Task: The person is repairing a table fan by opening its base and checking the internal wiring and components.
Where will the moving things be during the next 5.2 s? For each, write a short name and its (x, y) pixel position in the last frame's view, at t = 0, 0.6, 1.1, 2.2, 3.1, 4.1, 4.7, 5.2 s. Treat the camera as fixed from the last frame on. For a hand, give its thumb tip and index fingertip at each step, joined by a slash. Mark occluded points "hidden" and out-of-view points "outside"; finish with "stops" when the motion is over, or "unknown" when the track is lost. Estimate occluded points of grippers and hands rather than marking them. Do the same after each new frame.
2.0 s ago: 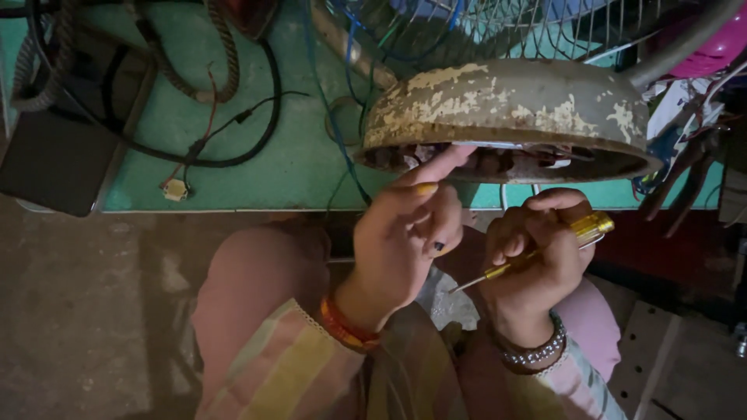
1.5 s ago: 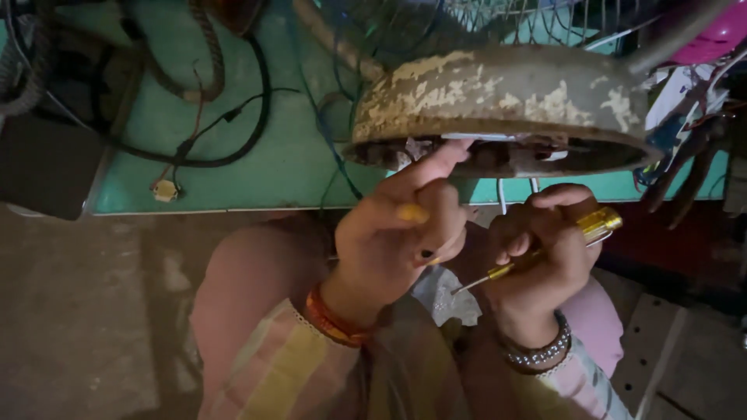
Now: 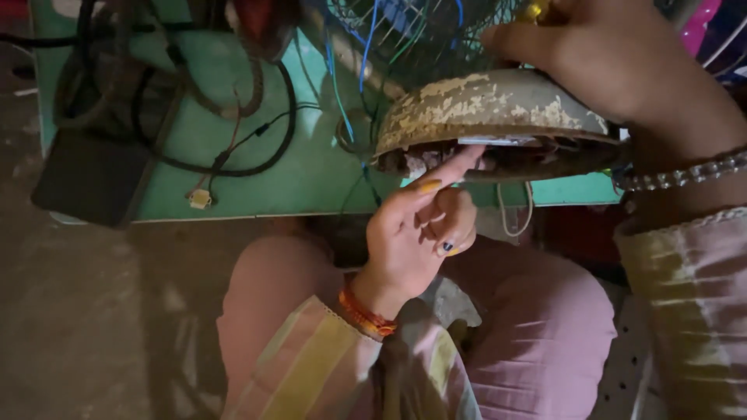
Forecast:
yellow-handled screwdriver: (532, 12) (518, 16) (514, 22) (532, 20) (542, 18) (528, 16) hidden hidden
table fan with peeling metal base: (496, 96) (489, 99) (493, 102) (498, 100) (496, 100) (484, 102) (488, 101) (468, 99)
left hand: (424, 187)/(478, 152) (414, 187)/(481, 159) (411, 177)/(483, 168) (391, 183)/(444, 144) (336, 163)/(441, 144) (368, 173)/(432, 153) (409, 188)/(465, 172) (388, 196)/(438, 155)
right hand: (492, 42)/(504, 32) (512, 70)/(492, 49) (526, 72)/(508, 58) (487, 53)/(487, 59) (546, 85)/(534, 75) (519, 61)/(498, 55) (506, 62)/(498, 83) (494, 65)/(476, 42)

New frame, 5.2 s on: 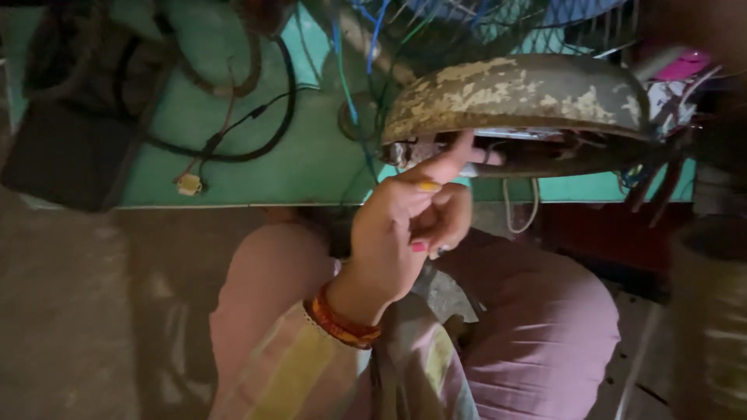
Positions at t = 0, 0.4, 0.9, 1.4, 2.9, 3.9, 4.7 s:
yellow-handled screwdriver: hidden hidden (559, 5) hidden (569, 207) (556, 206) (548, 207)
left hand: (418, 183)/(475, 141) (475, 154)/(470, 130) (464, 146)/(474, 144) (475, 138)/(473, 135) (471, 140)/(460, 142) stops
right hand: (536, 49)/(515, 24) (571, 63)/(528, 28) (584, 89)/(551, 53) (676, 184)/(660, 161) (531, 168)/(584, 142) (514, 178)/(586, 139) (511, 179)/(594, 131)

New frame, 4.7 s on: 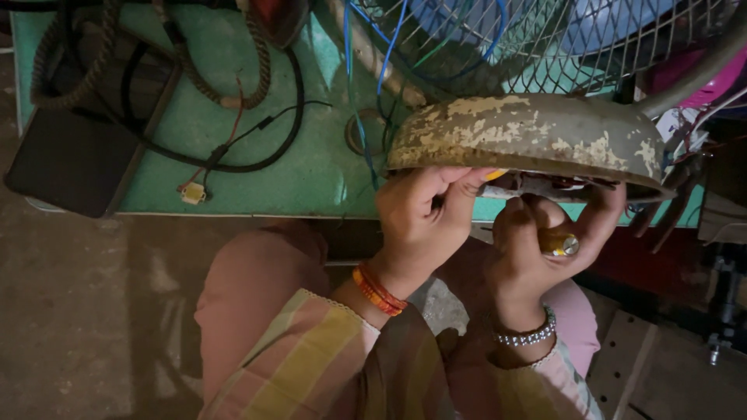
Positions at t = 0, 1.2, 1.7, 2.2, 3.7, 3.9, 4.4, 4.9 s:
yellow-handled screwdriver: (554, 243) (553, 244) (556, 246) (556, 250) (573, 267) (576, 266) (565, 261) (559, 251)
table fan with peeling metal base: (528, 103) (521, 106) (522, 107) (525, 109) (530, 135) (533, 136) (535, 130) (566, 9)
left hand: (480, 170)/(473, 171) (479, 175)/(465, 179) (478, 176)/(465, 183) (477, 178)/(468, 183) (467, 162)/(484, 145) (472, 170)/(478, 151) (471, 176)/(467, 180) (467, 179)/(458, 197)
right hand: (517, 209)/(608, 169) (517, 208)/(588, 170) (513, 218)/(591, 177) (517, 220)/(593, 175) (519, 231)/(553, 206) (518, 236)/(547, 210) (521, 234)/(585, 195) (516, 235)/(580, 186)

